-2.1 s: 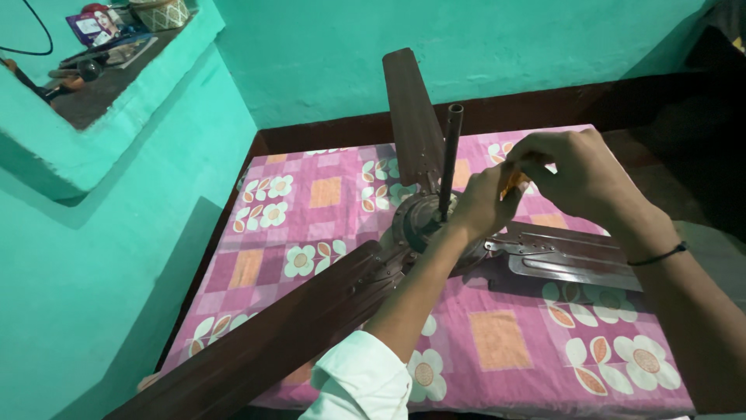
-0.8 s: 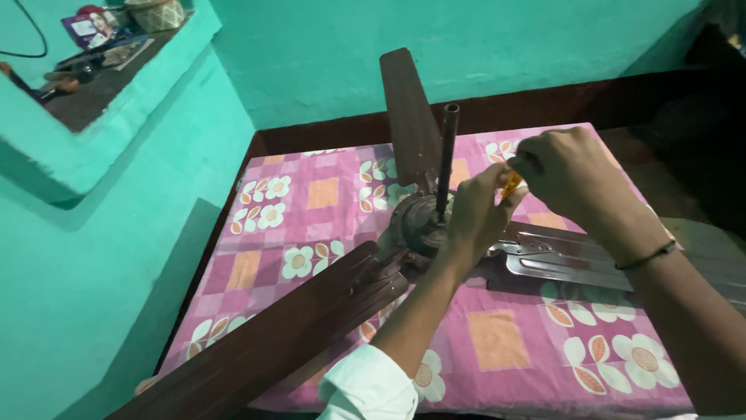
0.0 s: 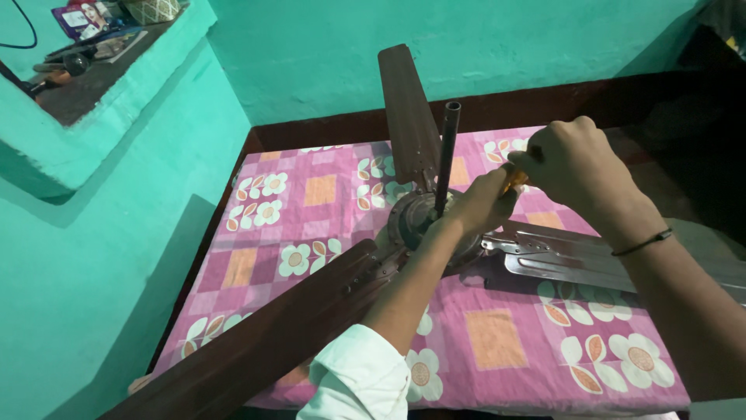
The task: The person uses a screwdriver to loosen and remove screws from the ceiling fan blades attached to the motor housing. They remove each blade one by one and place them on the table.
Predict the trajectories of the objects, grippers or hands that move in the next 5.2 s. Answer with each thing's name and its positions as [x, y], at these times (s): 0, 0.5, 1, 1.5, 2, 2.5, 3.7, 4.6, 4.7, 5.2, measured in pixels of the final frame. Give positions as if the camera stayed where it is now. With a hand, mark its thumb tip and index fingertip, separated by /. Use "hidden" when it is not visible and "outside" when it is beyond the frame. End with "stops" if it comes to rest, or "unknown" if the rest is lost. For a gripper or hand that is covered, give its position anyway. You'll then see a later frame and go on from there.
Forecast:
left hand: [520, 182]/[523, 171] [523, 185]/[518, 176] [522, 183]/[520, 175] [526, 186]/[525, 175] [527, 188]/[520, 176] [528, 186]/[516, 174] [525, 190]/[515, 180] [517, 188]/[519, 174] [517, 188]/[518, 175] [514, 190]/[508, 182]
right hand: [516, 155]/[540, 163] [526, 162]/[525, 163] [515, 162]/[527, 162] [535, 181]/[520, 182] [533, 169]/[524, 168] [531, 160]/[538, 162] [524, 168]/[532, 173] [514, 176]/[515, 165] [513, 169]/[522, 165] [498, 170]/[512, 164]

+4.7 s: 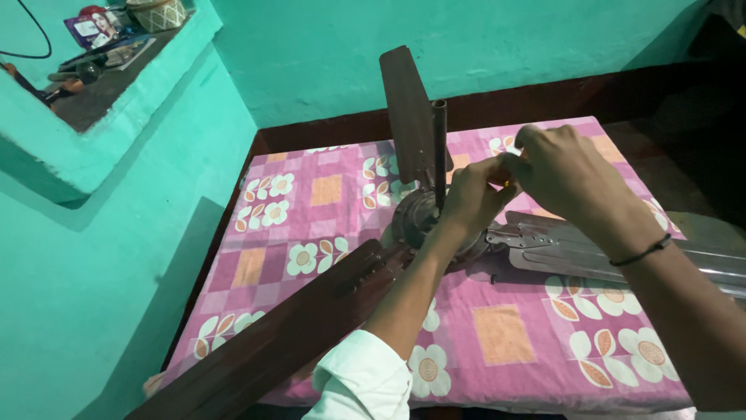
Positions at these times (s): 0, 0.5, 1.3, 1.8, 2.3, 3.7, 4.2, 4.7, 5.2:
yellow-handled screwdriver: [513, 173] [508, 172] [507, 180] [509, 188] [520, 171] hidden hidden hidden hidden
brown fan blade: [618, 255] [618, 255] [618, 255] [618, 255] [618, 255] [636, 258] [636, 257] [636, 257] [639, 251]
left hand: [518, 184]/[519, 171] [514, 187]/[509, 179] [518, 189]/[511, 183] [483, 216]/[488, 214] [480, 218]/[484, 216] [484, 220]/[487, 220] [486, 216]/[488, 219] [501, 215]/[489, 213] [494, 272]/[496, 271]
right hand: [512, 165]/[522, 161] [497, 167]/[512, 160] [515, 169]/[509, 152] [519, 178]/[508, 165] [538, 144]/[539, 125] [522, 283]/[509, 213] [523, 283]/[510, 212] [524, 281]/[509, 211] [521, 271]/[509, 201]

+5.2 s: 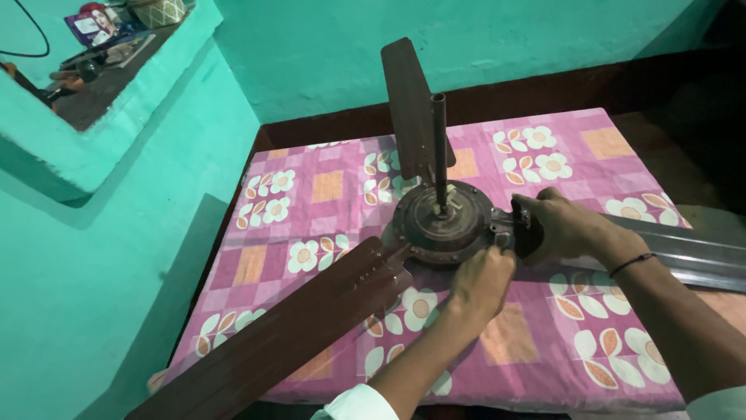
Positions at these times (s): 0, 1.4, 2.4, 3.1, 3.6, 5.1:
yellow-handled screwdriver: hidden hidden [659, 173] [513, 130] [408, 149] [329, 226]
brown fan blade: [650, 247] [578, 138] [553, 105] [395, 119] [301, 150] [258, 223]
small dark screw: [502, 241] [511, 299] stops
left hand: [500, 268]/[502, 267] [424, 176]/[437, 183] [346, 136]/[358, 136] [232, 194]/[243, 189] [183, 253]/[193, 245] [296, 223]/[297, 230]
right hand: [527, 267]/[516, 196] [563, 131]/[578, 94] [673, 71]/[666, 79] [494, 54]/[491, 68] [376, 101]/[385, 105] [303, 192]/[309, 192]

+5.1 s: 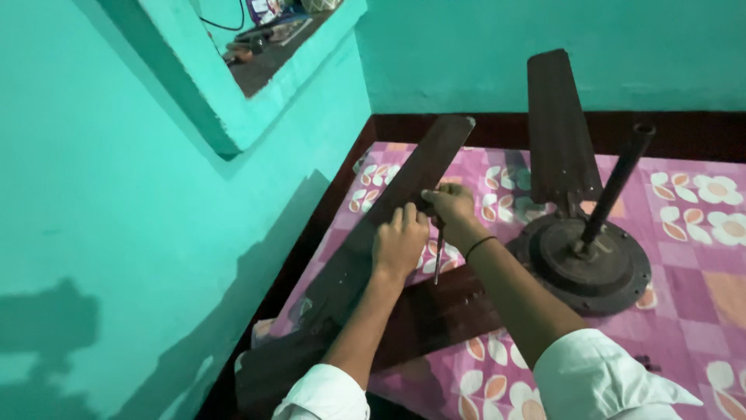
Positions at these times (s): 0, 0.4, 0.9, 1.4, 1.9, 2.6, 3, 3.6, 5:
yellow-handled screwdriver: [441, 228] [425, 224] [435, 215] [483, 198] [563, 222] [553, 235] [550, 240] [541, 245] [555, 245]
brown fan blade: [388, 210] [374, 206] [351, 224] [357, 228] [366, 235] stops
left hand: [413, 218]/[413, 224] [400, 219]/[399, 222] [377, 231]/[377, 233] [409, 219]/[411, 214] [528, 260]/[534, 251] [535, 276]/[535, 267] [535, 276]/[534, 269] [537, 281]/[537, 273] [561, 259]/[554, 250]
right hand: [423, 188]/[428, 189] [410, 193]/[413, 196] [426, 172]/[421, 185] [454, 150]/[454, 165] [554, 171]/[569, 183] [552, 199]/[567, 204] [545, 202]/[561, 208] [532, 215]/[558, 222] [566, 220]/[552, 200]

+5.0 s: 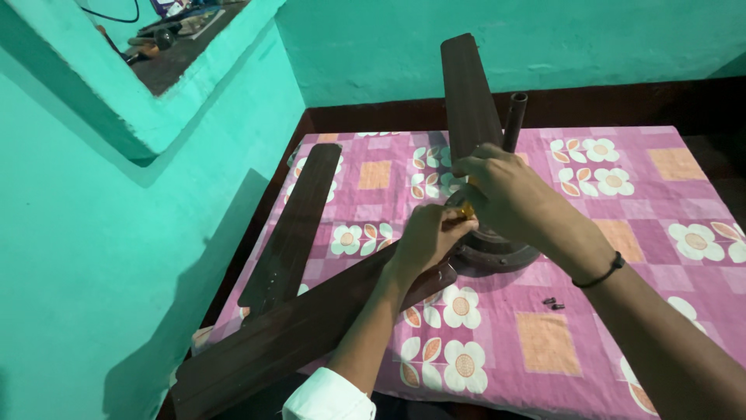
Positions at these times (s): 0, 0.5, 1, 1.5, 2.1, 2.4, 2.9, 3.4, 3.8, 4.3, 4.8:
left hand: [476, 221]/[471, 214] [476, 221]/[474, 201] [478, 219]/[474, 204] [479, 217]/[473, 203] [483, 212]/[479, 195] [483, 210]/[474, 196] [482, 208]/[476, 190] [478, 205]/[477, 189] [478, 206]/[470, 189] [471, 201]/[470, 187] [480, 202]/[477, 192]
right hand: [470, 183]/[458, 166] [469, 178]/[479, 168] [466, 169]/[482, 175] [472, 177]/[469, 167] [479, 180]/[476, 169] [477, 178]/[481, 170] [465, 177]/[480, 165] [469, 189]/[458, 169] [463, 182]/[466, 169] [468, 177]/[475, 175] [471, 172]/[479, 165]

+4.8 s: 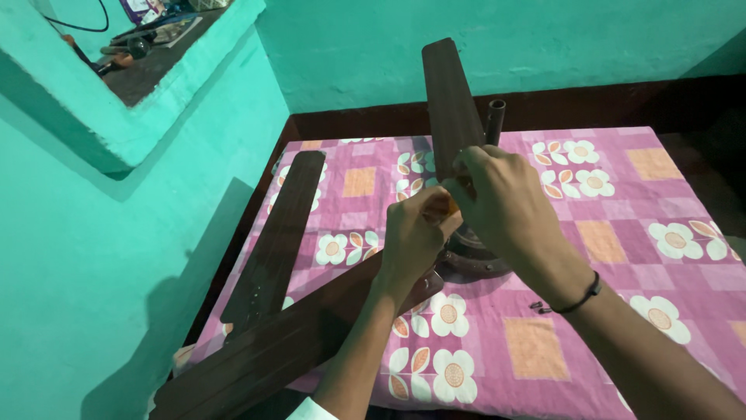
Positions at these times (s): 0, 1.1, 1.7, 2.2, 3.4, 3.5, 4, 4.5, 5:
yellow-handled screwdriver: [451, 205] [451, 205] [447, 210] [448, 212] [455, 216] [456, 217] [471, 213] [520, 246] [492, 218]
small dark screw: hidden hidden hidden hidden hidden hidden [463, 251] [523, 302] [520, 313]
left hand: [464, 210]/[460, 200] [460, 213]/[452, 201] [468, 212]/[451, 207] [467, 214]/[449, 205] [445, 252]/[444, 246] [445, 252]/[444, 247] [480, 259]/[478, 256] [533, 310]/[530, 304] [498, 271]/[493, 268]
right hand: [453, 181]/[460, 174] [452, 188]/[463, 184] [451, 193]/[463, 189] [448, 189]/[458, 182] [465, 209]/[455, 195] [468, 209]/[456, 195] [486, 195]/[475, 184] [520, 206]/[522, 203] [497, 186]/[489, 175]

